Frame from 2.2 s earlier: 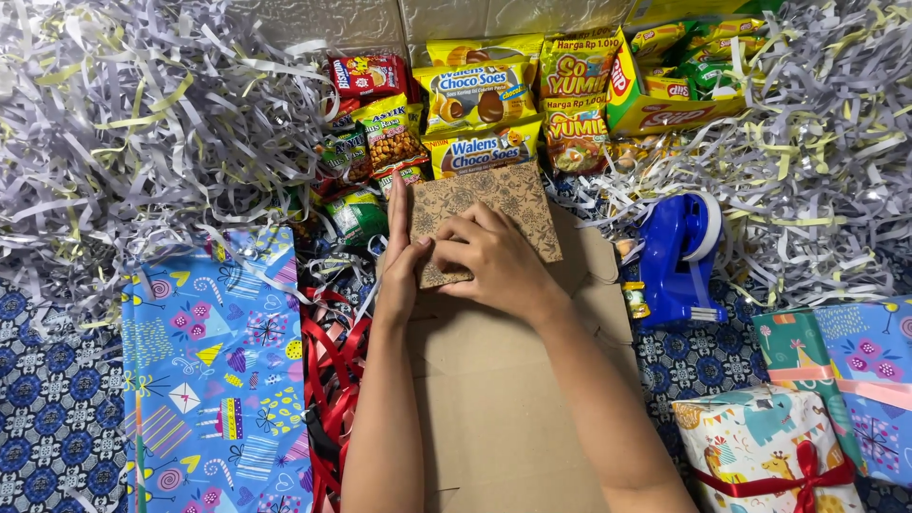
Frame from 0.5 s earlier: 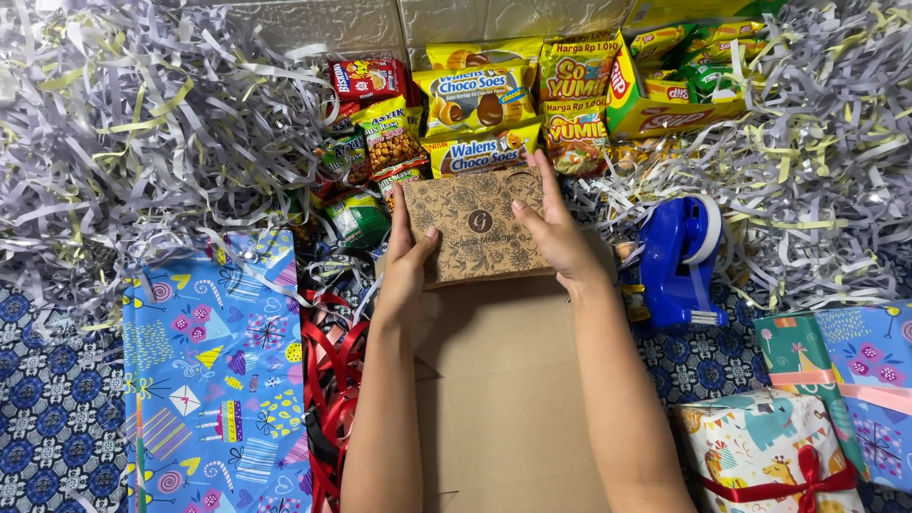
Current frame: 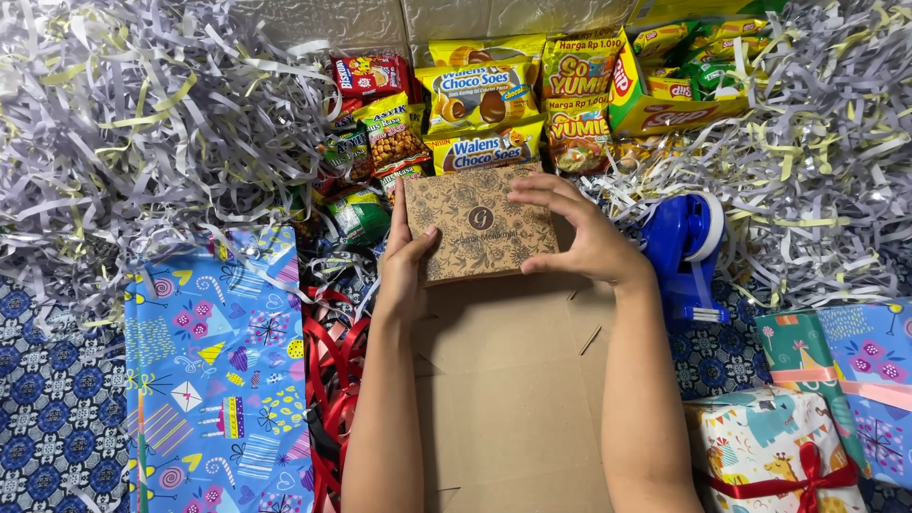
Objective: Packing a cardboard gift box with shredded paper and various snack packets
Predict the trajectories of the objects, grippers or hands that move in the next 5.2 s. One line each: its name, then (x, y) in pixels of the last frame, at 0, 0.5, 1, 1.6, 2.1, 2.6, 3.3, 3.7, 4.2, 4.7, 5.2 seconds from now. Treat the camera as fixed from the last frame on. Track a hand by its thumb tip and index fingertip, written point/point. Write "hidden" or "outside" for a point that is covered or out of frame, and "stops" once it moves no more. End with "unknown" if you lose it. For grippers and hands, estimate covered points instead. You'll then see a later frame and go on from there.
left hand: (435, 226)/(396, 175) (438, 231)/(399, 177) (439, 231)/(401, 175) (429, 236)/(397, 190) (428, 235)/(396, 189) (424, 227)/(397, 175) (423, 225)/(397, 183) (455, 258)/(431, 175) (471, 261)/(469, 237) (481, 275)/(478, 249) (423, 233)/(434, 186)
right hand: (518, 273)/(507, 195) (525, 279)/(502, 224) (489, 279)/(481, 259) (433, 279)/(437, 273) (422, 271)/(442, 276) (511, 196)/(503, 174) (533, 190)/(540, 147) (528, 289)/(537, 159) (542, 274)/(518, 176) (534, 287)/(516, 180) (540, 267)/(532, 161)

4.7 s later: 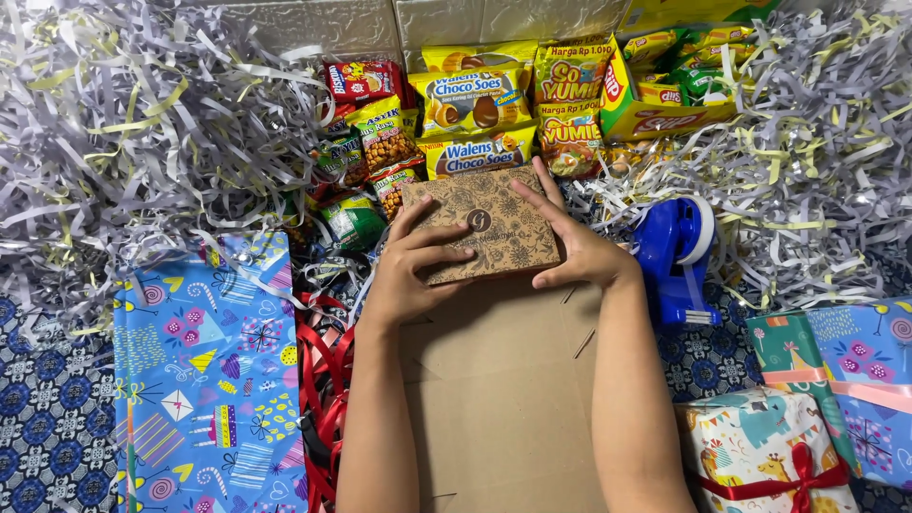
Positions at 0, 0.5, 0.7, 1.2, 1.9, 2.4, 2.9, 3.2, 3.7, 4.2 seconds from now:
left hand: (475, 280)/(472, 254) (417, 238)/(428, 191) (404, 224)/(383, 185) (422, 234)/(393, 184) (404, 227)/(387, 185) (396, 223)/(380, 177) (416, 228)/(393, 179) (438, 247)/(393, 180) stops
right hand: (527, 291)/(510, 185) (534, 271)/(525, 166) (587, 173)/(557, 134) (530, 194)/(537, 145) (529, 197)/(537, 145) (511, 208)/(515, 151) (455, 296)/(442, 244) (456, 296)/(445, 255) (472, 288)/(443, 252) (527, 189)/(545, 162)

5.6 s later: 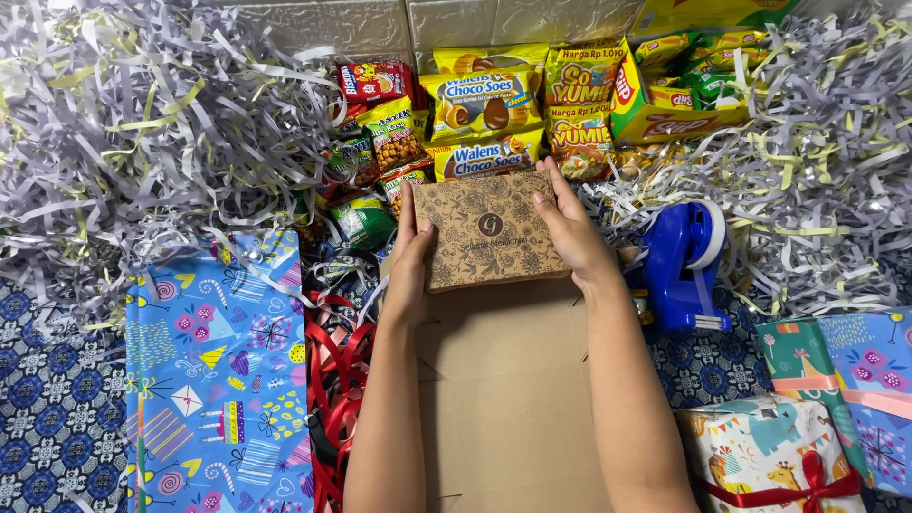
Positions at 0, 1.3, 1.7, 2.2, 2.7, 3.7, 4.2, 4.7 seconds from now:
left hand: (432, 223)/(403, 177) (433, 234)/(406, 178) (433, 236)/(406, 176) (426, 226)/(391, 168) (435, 228)/(406, 184) (501, 287)/(505, 253) (500, 294)/(503, 253) (498, 316)/(495, 221)
right hand: (537, 199)/(550, 158) (473, 286)/(471, 278) (449, 282)/(454, 270) (527, 194)/(523, 171) (544, 190)/(547, 167) (535, 197)/(538, 157) (522, 288)/(533, 264) (518, 286)/(529, 255)

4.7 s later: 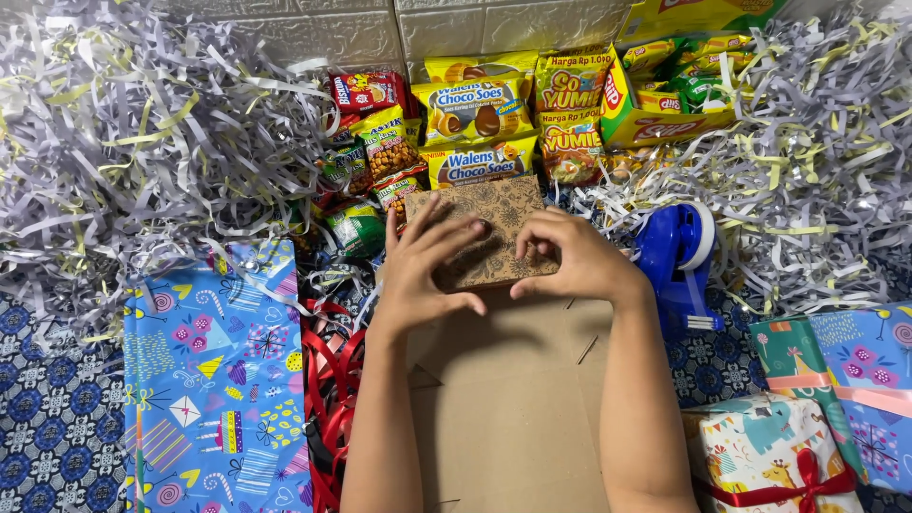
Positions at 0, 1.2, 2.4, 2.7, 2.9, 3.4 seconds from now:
left hand: (489, 321)/(485, 227) (405, 228)/(406, 186) (420, 224)/(390, 198) (425, 228)/(397, 196) (426, 227)/(399, 196) (199, 290)/(165, 277)
right hand: (509, 291)/(519, 260) (436, 308)/(421, 247) (534, 194)/(549, 166) (529, 209)/(534, 170) stops

